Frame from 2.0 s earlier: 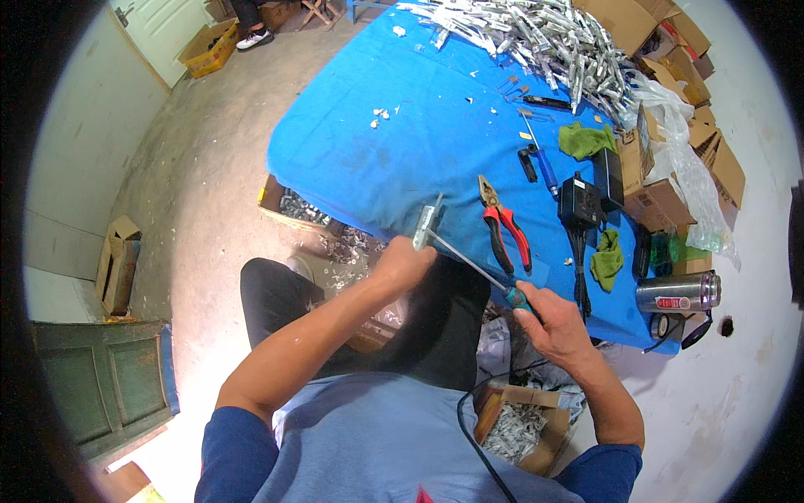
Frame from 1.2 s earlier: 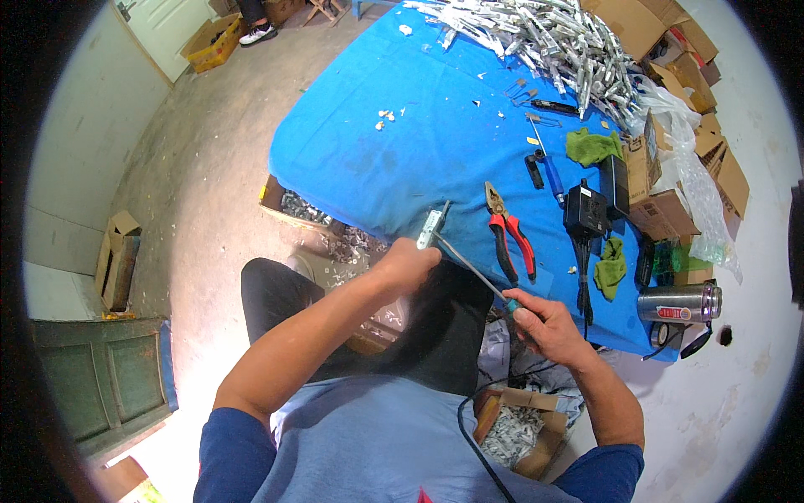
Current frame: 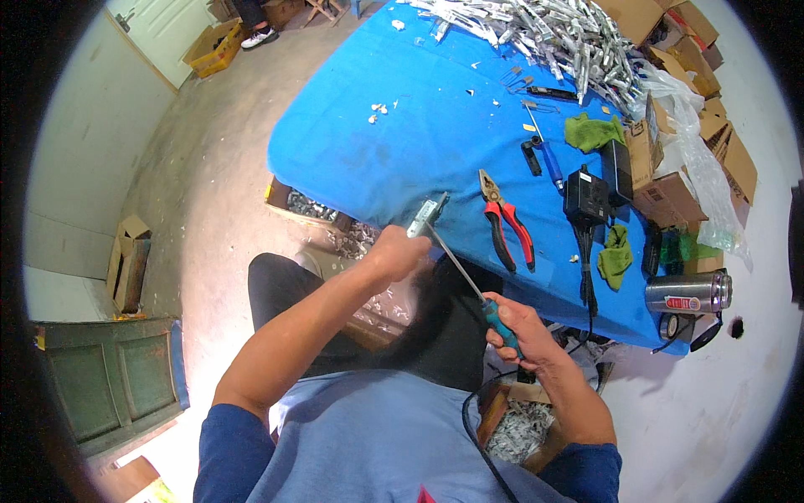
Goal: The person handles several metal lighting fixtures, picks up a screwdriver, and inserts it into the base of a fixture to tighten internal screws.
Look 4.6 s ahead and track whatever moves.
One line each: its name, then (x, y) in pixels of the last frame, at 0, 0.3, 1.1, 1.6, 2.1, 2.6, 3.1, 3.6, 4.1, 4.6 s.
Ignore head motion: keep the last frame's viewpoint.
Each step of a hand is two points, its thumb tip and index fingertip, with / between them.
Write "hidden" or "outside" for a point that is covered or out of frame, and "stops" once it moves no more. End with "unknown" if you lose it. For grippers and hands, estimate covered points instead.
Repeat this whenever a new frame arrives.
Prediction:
teal-handled screwdriver: (476, 292) (481, 294) (483, 289) (486, 287) (484, 284) (475, 289) (482, 286) (481, 293) (488, 290) (533, 275)
right hand: (501, 306)/(481, 299) (507, 316)/(494, 297) (501, 335)/(500, 303) (508, 327)/(506, 295) (503, 323)/(503, 292) (487, 326)/(490, 297) (501, 316)/(493, 294) (508, 324)/(499, 300) (511, 318)/(503, 296) (537, 320)/(540, 302)

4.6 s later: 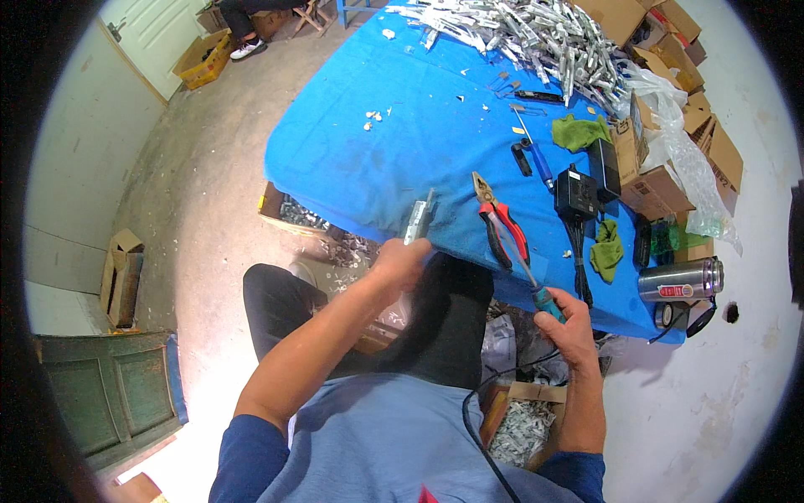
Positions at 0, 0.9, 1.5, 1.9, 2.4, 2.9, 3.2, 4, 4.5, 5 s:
teal-handled screwdriver: (528, 272) (409, 208) (402, 252) (413, 241) (444, 257) (442, 269) (433, 266) (443, 272) stops
small silver metal fixture: (416, 224) (411, 282) (429, 311) (413, 304) (412, 300) (409, 306) (407, 308) (411, 310) stops
left hand: (430, 246)/(414, 257) (443, 307)/(427, 320) (369, 277)/(373, 309) (398, 289)/(397, 315) (407, 311)/(406, 331) (406, 316)/(405, 336) (407, 318)/(405, 338) (407, 318)/(406, 338) (407, 318)/(408, 339) (410, 317)/(413, 337)
right hand: (535, 314)/(536, 297) (417, 270)/(415, 247) (428, 303)/(413, 286) (420, 296)/(418, 274) (421, 303)/(429, 283) (421, 307)/(425, 291) (418, 307)/(417, 293) (419, 311)/(424, 297) (423, 314)/(425, 298) (416, 311)/(428, 295)

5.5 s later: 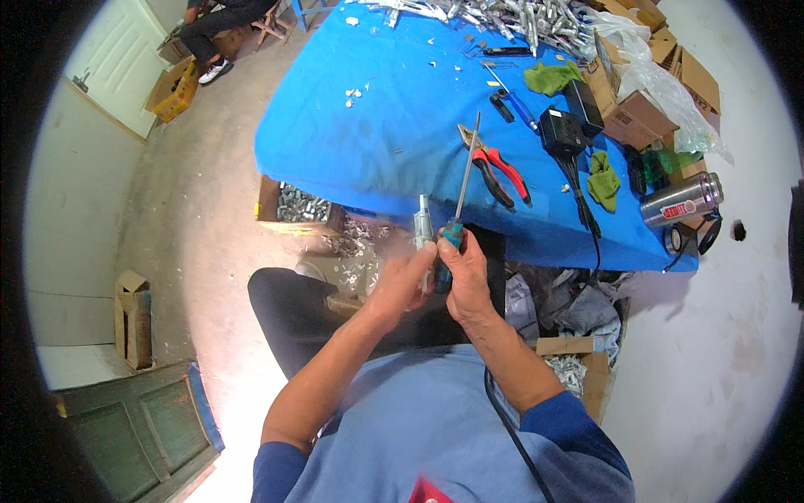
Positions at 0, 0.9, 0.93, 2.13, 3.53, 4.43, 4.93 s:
teal-handled screwdriver: (460, 205) (501, 232) (502, 231) (500, 224) (493, 217) (490, 220) (484, 221)
small silver metal fixture: (425, 236) (417, 198) (417, 198) (419, 197) (420, 191) (410, 190) (414, 188)
left hand: (429, 246)/(433, 276) (436, 208)/(427, 234) (436, 208)/(427, 234) (439, 211)/(430, 231) (437, 203)/(430, 225) (421, 204)/(417, 225) (423, 206)/(417, 226)
right hand: (444, 243)/(442, 231) (544, 270)/(535, 238) (544, 269)/(534, 238) (540, 257)/(527, 230) (527, 249)/(514, 220) (528, 244)/(510, 224) (521, 259)/(503, 229)

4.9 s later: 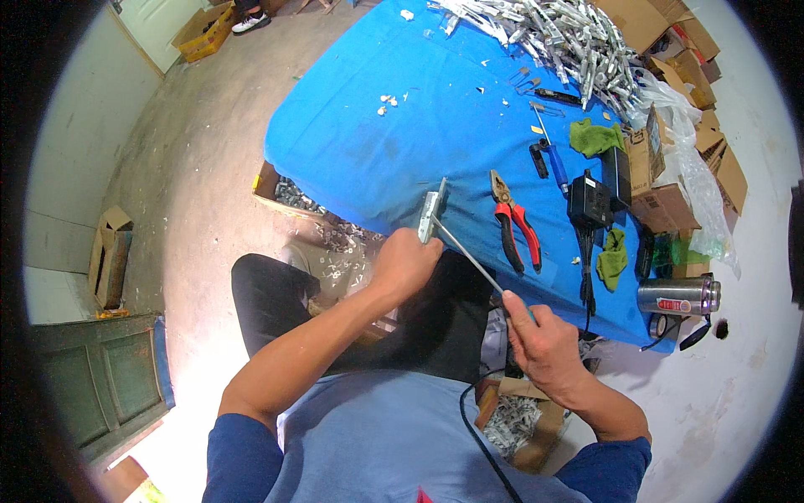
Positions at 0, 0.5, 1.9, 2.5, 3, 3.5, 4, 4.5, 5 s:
right hand: (516, 326)/(508, 295) (522, 316)/(508, 292) (517, 318)/(512, 286) (517, 302)/(508, 275) (530, 303)/(517, 280) (524, 304)/(512, 281) (530, 296)/(517, 274) (521, 307)/(512, 276) (525, 302)/(514, 282)

